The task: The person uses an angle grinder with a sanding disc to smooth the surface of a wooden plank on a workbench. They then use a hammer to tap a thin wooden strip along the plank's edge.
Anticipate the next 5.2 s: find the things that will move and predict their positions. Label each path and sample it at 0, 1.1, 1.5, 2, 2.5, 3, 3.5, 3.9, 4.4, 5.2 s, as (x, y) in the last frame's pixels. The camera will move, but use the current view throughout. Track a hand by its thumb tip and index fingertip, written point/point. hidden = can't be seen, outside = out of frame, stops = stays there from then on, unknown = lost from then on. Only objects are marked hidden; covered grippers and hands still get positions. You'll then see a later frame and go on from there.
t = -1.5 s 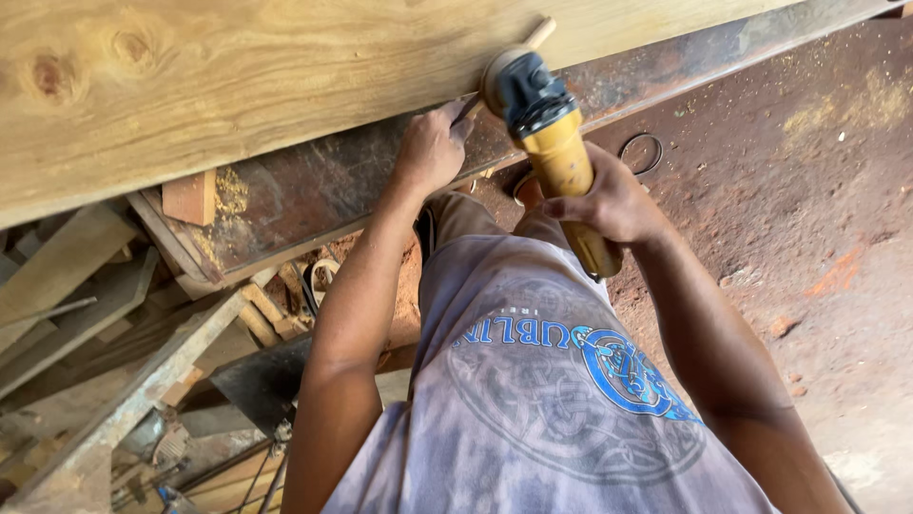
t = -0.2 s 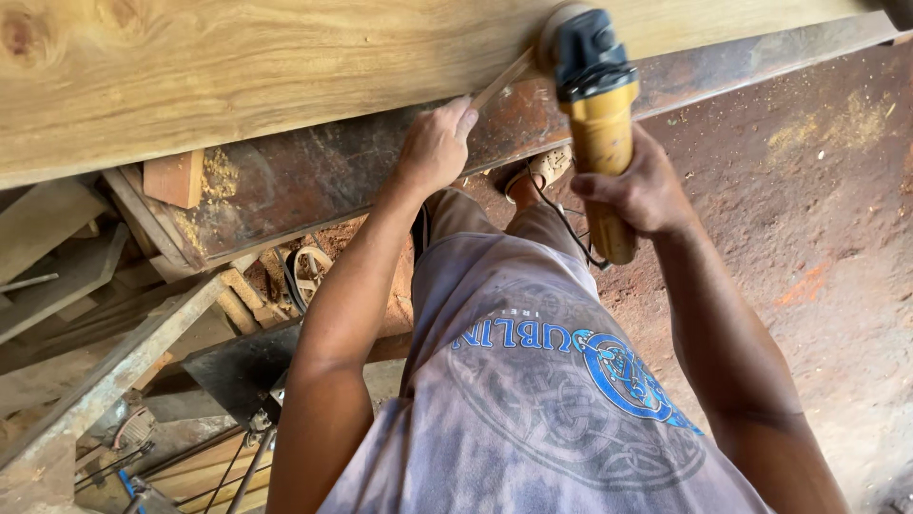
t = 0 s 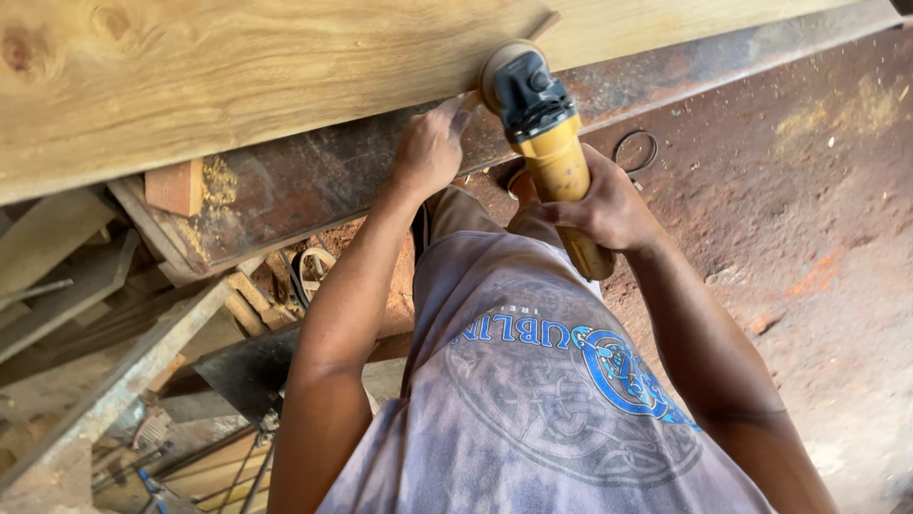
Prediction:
yellow angle grinder: (552, 154) (595, 119) (555, 154) (572, 153) (583, 137) (601, 130) (603, 112) (564, 142) (567, 137) (635, 133)
thin wooden stick: (505, 67) (492, 75) (502, 75) (494, 80) (488, 88) (501, 83) (502, 81) (495, 73) (498, 71) (497, 61)
left hand: (460, 116)/(462, 103) (464, 112)/(459, 104) (457, 119)/(467, 95) (464, 115)/(467, 123) (459, 119)/(459, 120) (467, 120)/(462, 120) (468, 124)/(463, 112) (464, 112)/(471, 123) (461, 106)/(470, 126) (455, 110)/(457, 123)
right hand: (541, 216)/(538, 160) (572, 180)/(583, 129) (545, 210)/(551, 159) (562, 218)/(559, 154) (561, 196)/(566, 147) (574, 184)/(583, 134) (575, 171)/(587, 132) (552, 203)/(555, 153) (554, 195)/(561, 132) (611, 197)/(618, 154)

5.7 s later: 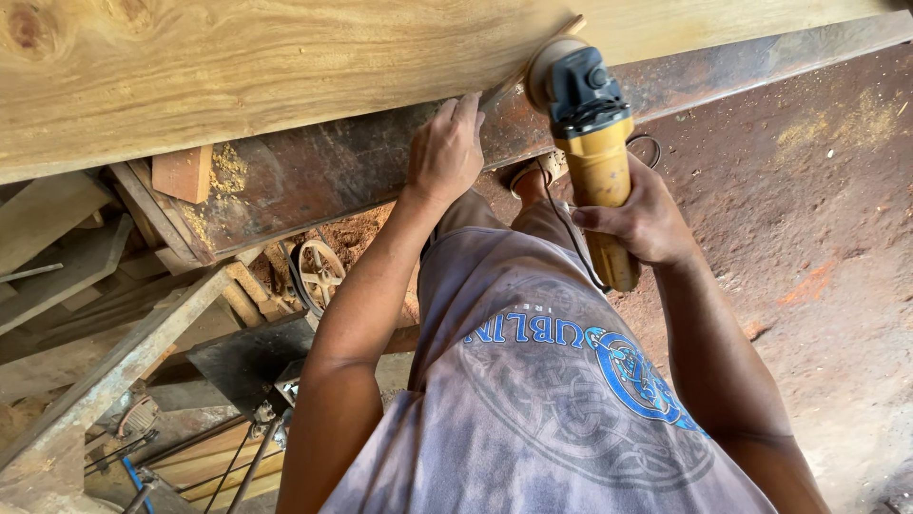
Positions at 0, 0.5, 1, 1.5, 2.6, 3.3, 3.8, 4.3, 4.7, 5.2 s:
yellow angle grinder: (595, 160) (620, 117) (622, 110) (602, 137) (594, 160) (689, 131) (628, 142) (598, 143) (600, 147) (630, 148)
thin wooden stick: (525, 70) (523, 70) (524, 70) (516, 74) (516, 80) (514, 74) (510, 90) (501, 104) stops
left hand: (478, 114)/(473, 93) (481, 115)/(475, 93) (482, 114)/(480, 91) (485, 116)/(483, 93) (480, 118)/(489, 130) (488, 127)/(474, 106) (476, 143)/(467, 145) (479, 146)/(467, 133) (482, 141)/(476, 145) (481, 149)/(471, 146)
right hand: (575, 219)/(582, 172) (585, 173)/(600, 137) (587, 168)/(606, 134) (582, 187)/(593, 137) (583, 215)/(580, 148) (657, 190)/(662, 146) (609, 203)/(614, 167) (583, 197)/(583, 155) (587, 203)/(587, 158) (613, 206)/(616, 161)

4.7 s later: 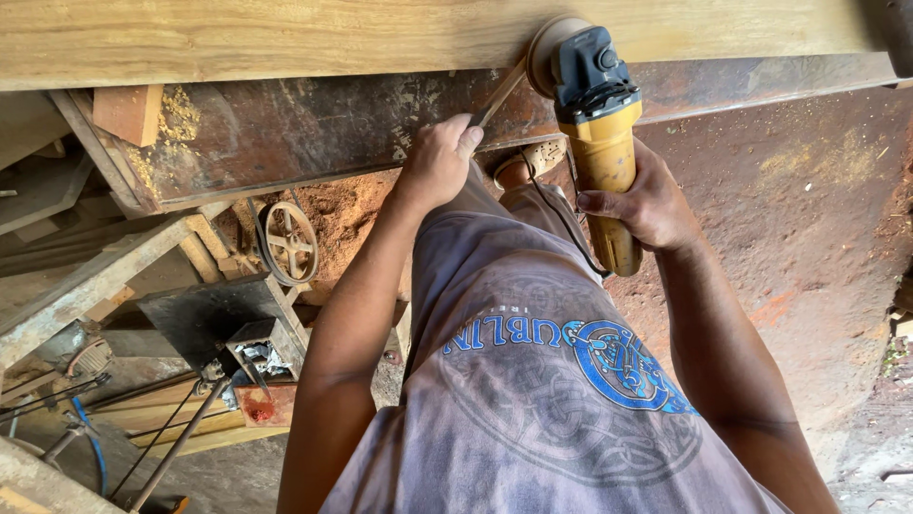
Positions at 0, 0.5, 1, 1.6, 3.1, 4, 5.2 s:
yellow angle grinder: (601, 147) (631, 152) (597, 147) (648, 160) (587, 139) (565, 157) (605, 113)
left hand: (479, 125)/(473, 128) (478, 133)/(468, 129) (465, 125)/(471, 136) (464, 125)/(462, 139) (460, 133)/(456, 104) (461, 126)/(469, 119) (458, 124)/(470, 140)
right hand: (580, 203)/(586, 156) (607, 209)/(614, 163) (577, 203)/(583, 157) (619, 218)/(628, 170) (566, 201)/(575, 153) (558, 217)/(564, 161) (578, 178)/(586, 128)

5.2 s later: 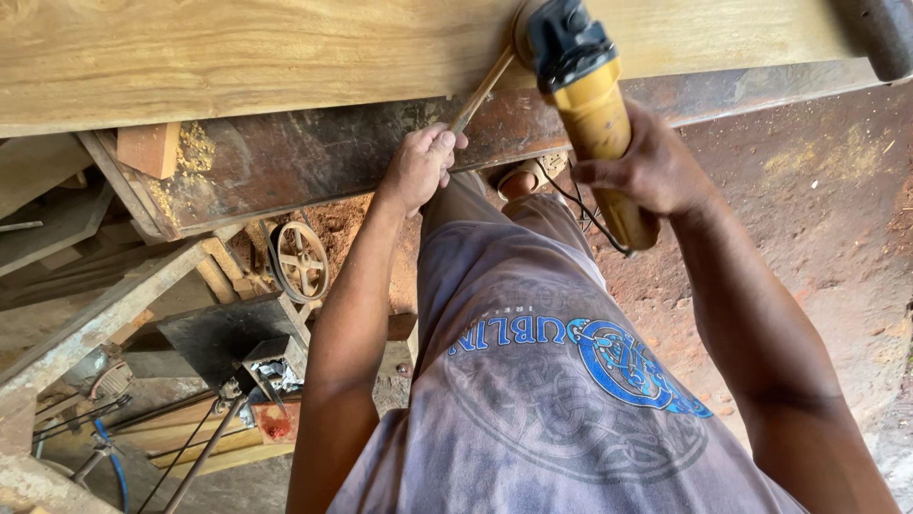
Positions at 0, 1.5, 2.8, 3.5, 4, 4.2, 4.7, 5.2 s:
yellow angle grinder: (591, 111) (715, 203) (566, 146) (585, 133) (573, 145) (595, 125) (628, 177) (580, 155)
thin wooden stick: (485, 86) (562, 55) (487, 85) (499, 74) (491, 77) (502, 66) (503, 81) (496, 86)
left hand: (451, 132)/(464, 147) outside/(540, 5) (458, 111)/(457, 92) (459, 99)/(459, 85) (461, 97)/(461, 89) (464, 96)/(461, 85) (468, 116)/(466, 119) (478, 104)/(481, 91)
right hand: (568, 176)/(574, 128) (675, 246)/(688, 204) (542, 197)/(554, 157) (553, 183)/(566, 144) (554, 195)/(559, 153) (566, 171)/(581, 134) (602, 222)/(612, 183) (559, 204)/(570, 157)

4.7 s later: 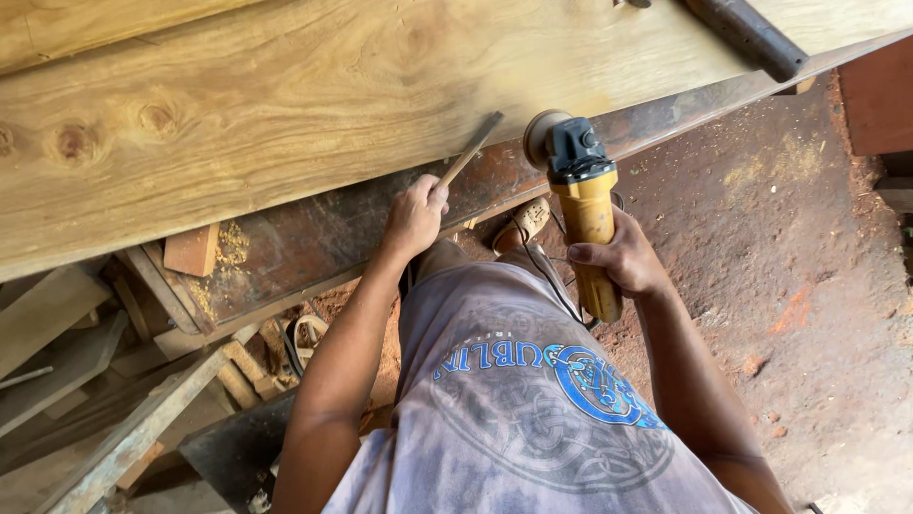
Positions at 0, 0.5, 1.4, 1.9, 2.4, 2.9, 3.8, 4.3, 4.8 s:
yellow angle grinder: (585, 210) (540, 199) (532, 191) (635, 206) (800, 254) (842, 263) (732, 250) (567, 197) (545, 173)
thin wooden stick: (468, 151) (462, 156) (460, 152) (465, 88) outside hidden hidden hidden hidden
thin wooden stick: hidden hidden hidden hidden hidden hidden (522, 79) (479, 131) (467, 135)
left hand: (443, 184)/(443, 187) (449, 173)/(451, 162) (452, 170)/(449, 159) (448, 147)/(447, 148) outside outside (500, 117)/(498, 125) (448, 165)/(446, 157) (445, 164)/(445, 164)
right hand: (571, 251)/(574, 217) (530, 243)/(532, 202) (525, 233)/(524, 195) (615, 250)/(615, 217) (762, 286)/(758, 256) (812, 288)/(806, 273) (700, 279)/(693, 252) (550, 240)/(555, 203) (530, 219)/(538, 185)

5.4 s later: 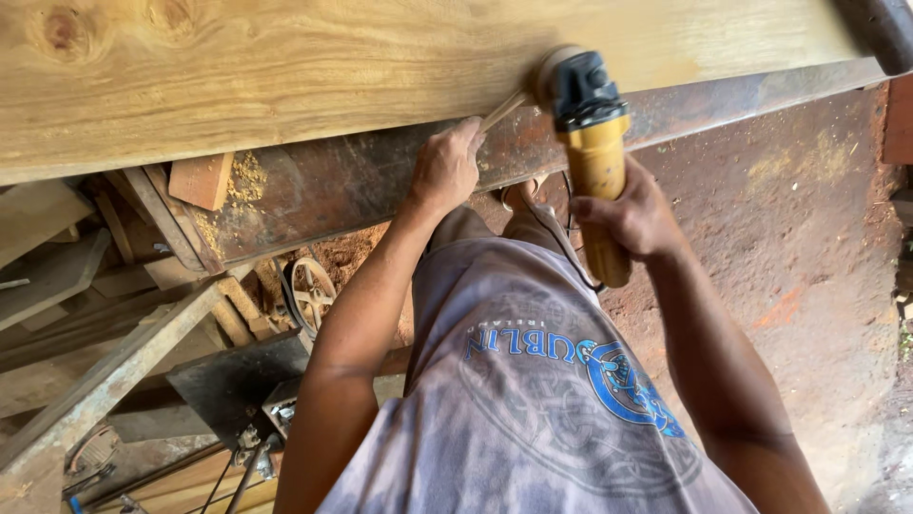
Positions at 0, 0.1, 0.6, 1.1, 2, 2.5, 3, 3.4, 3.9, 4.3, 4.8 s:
yellow angle grinder: (593, 160) (571, 167) (631, 162) (593, 161) (611, 151) (632, 185) (578, 180) (596, 164) (583, 164) (598, 156) (619, 149)
thin wooden stick: (506, 109) (508, 98) (529, 85) (514, 110) (517, 103) (525, 107) (513, 100) (509, 110) (507, 104) (509, 106) (520, 97)
right hand: (573, 205)/(581, 166) (557, 221)/(560, 177) (604, 216)/(612, 178) (571, 209)/(581, 178) (586, 200)/(598, 170) (610, 233)/(615, 198) (563, 231)/(564, 187) (574, 211)/(583, 170) (563, 214)/(569, 172) (577, 205)/(582, 164) (592, 194)/(600, 153)

